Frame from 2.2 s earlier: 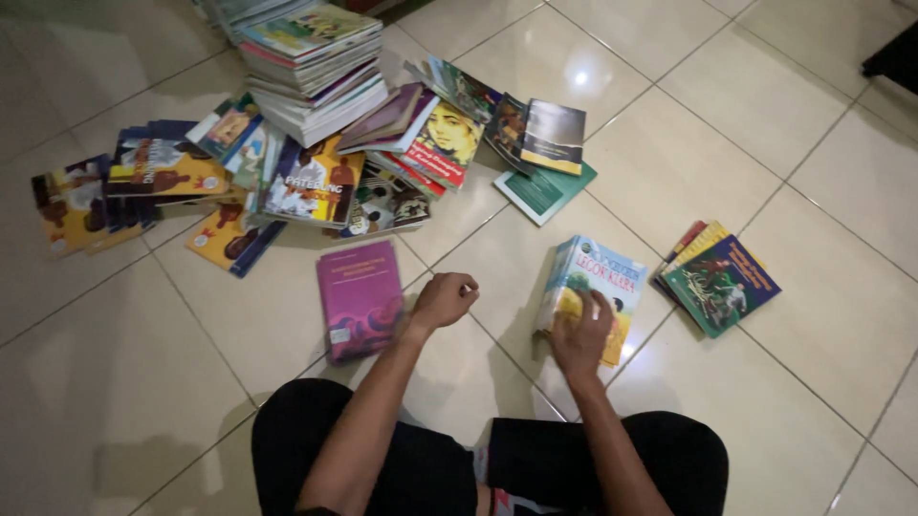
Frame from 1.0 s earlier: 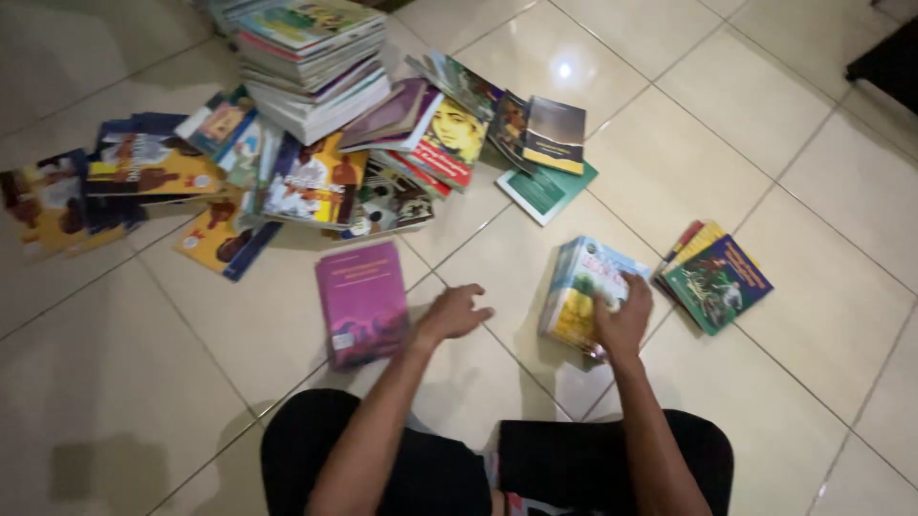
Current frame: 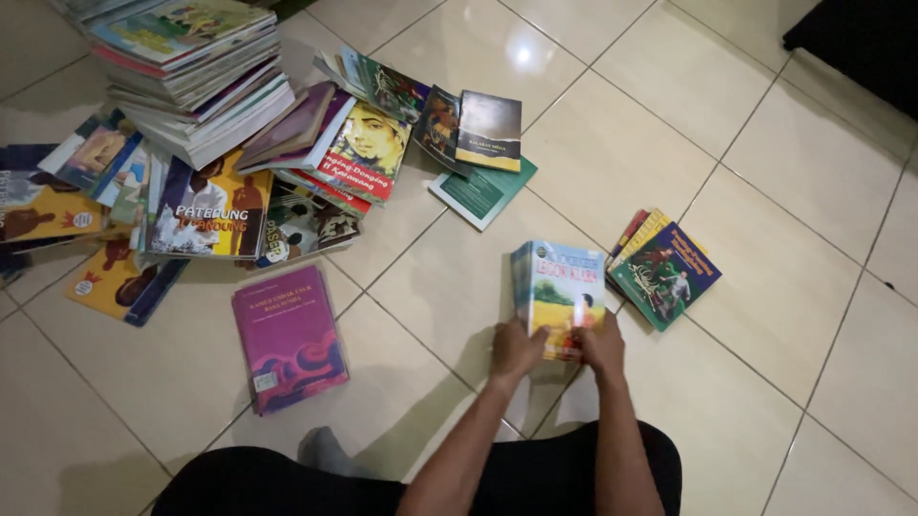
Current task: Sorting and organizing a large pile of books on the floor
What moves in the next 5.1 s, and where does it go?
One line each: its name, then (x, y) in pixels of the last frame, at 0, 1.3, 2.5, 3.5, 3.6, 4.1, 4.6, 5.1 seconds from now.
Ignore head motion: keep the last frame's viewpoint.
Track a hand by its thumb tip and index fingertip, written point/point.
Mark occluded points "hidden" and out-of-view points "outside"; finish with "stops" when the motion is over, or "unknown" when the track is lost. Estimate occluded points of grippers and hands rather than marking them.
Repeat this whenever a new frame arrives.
stack of blue and yellow Legok Kiara books: (562, 298) (488, 235) stops
brown and yellow Kalakay Mega book: (489, 130) (500, 116) (489, 172) (498, 189) (491, 189) (399, 254) (347, 244) (344, 199)
green book with cartoon couple: (483, 189) (483, 189) (505, 191) (528, 181) (519, 182) (443, 254) (423, 217) (348, 245)
dark book with standing figure on cover: (439, 128) (439, 128) (439, 128) (370, 226) (360, 233) (245, 187) stops
left hand: (552, 329)/(528, 330) (386, 242)/(388, 236) (415, 269)/(412, 255) (411, 280)/(393, 261) (411, 281)/(392, 264) (398, 273)/(385, 266) (348, 276)/(342, 260) (368, 275)/(362, 247)
right hand: (571, 330)/(597, 313) (473, 174)/(486, 137) (507, 195)/(544, 177) (535, 190)/(555, 172) (525, 194)/(548, 176) (472, 240)/(487, 235) (492, 235)/(505, 219) (378, 304)/(356, 266)

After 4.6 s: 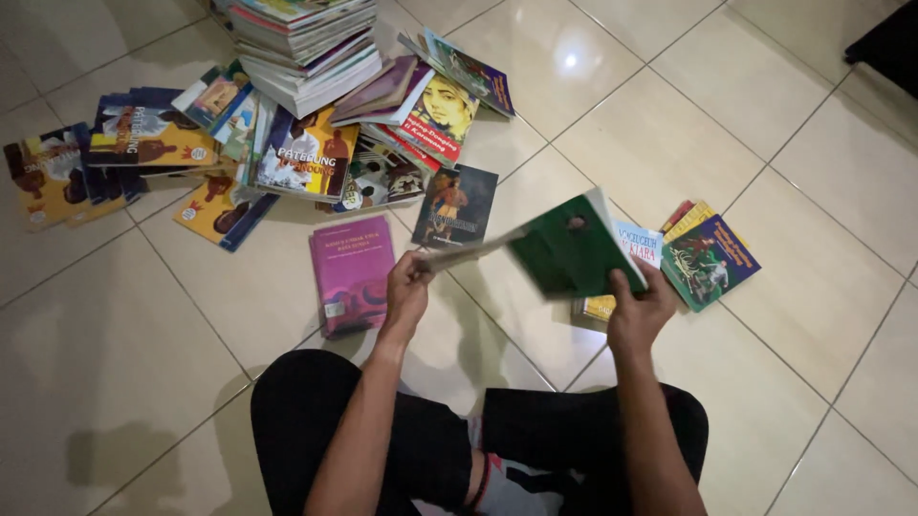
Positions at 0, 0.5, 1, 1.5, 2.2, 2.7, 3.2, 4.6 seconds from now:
brown and yellow Kalakay Mega book: (462, 254) (484, 211) (502, 232) (487, 253) (510, 233) (496, 254) (491, 251) (527, 279)
green book with cartoon couple: (571, 249) (511, 273) (524, 299) (537, 287) (516, 299) (528, 288) (738, 280) (706, 281)
left hand: (435, 279)/(434, 263) (465, 285)/(463, 255) (466, 281)/(467, 255) (471, 283)/(471, 262) (479, 292)/(483, 280) (468, 278)/(457, 265) (456, 278)/(479, 277) (466, 290)/(472, 286)
right hand: (604, 270)/(622, 256) (476, 319)/(465, 278) (518, 297)/(553, 246) (563, 286)/(568, 275) (538, 301)/(547, 281) (552, 310)/(558, 298) (755, 317)/(769, 317) (538, 341)/(545, 310)

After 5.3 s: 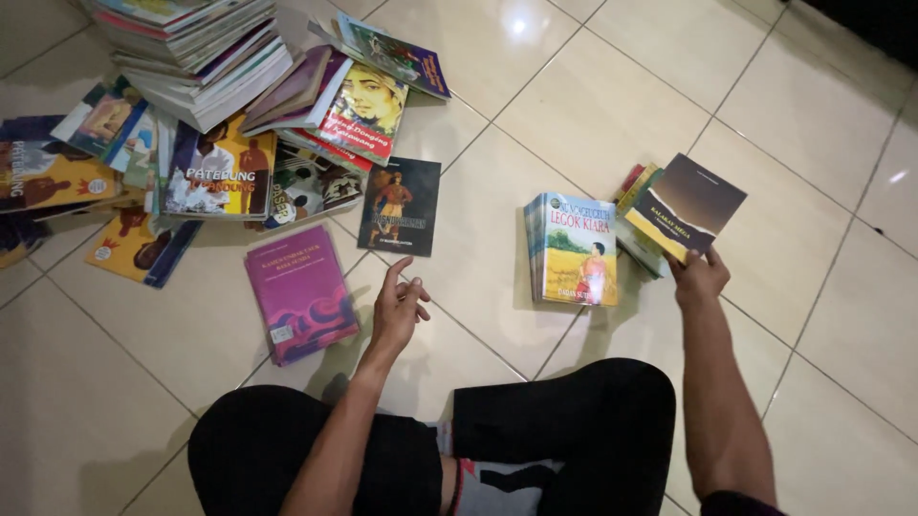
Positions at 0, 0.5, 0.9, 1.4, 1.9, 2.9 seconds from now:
dark book with standing figure on cover: (400, 206) (400, 206) (415, 215) (427, 262) (461, 260) (710, 203)
left hand: (417, 282)/(412, 260) (447, 302)/(446, 290) (437, 295)/(436, 289) (449, 292)/(434, 292) (455, 283)/(443, 266) (463, 279)/(461, 261)
right hand: (695, 251)/(713, 245) (568, 249)/(582, 217) (441, 286)/(429, 249) (476, 309)/(488, 285) (500, 290)/(504, 278) (685, 249)/(691, 243)

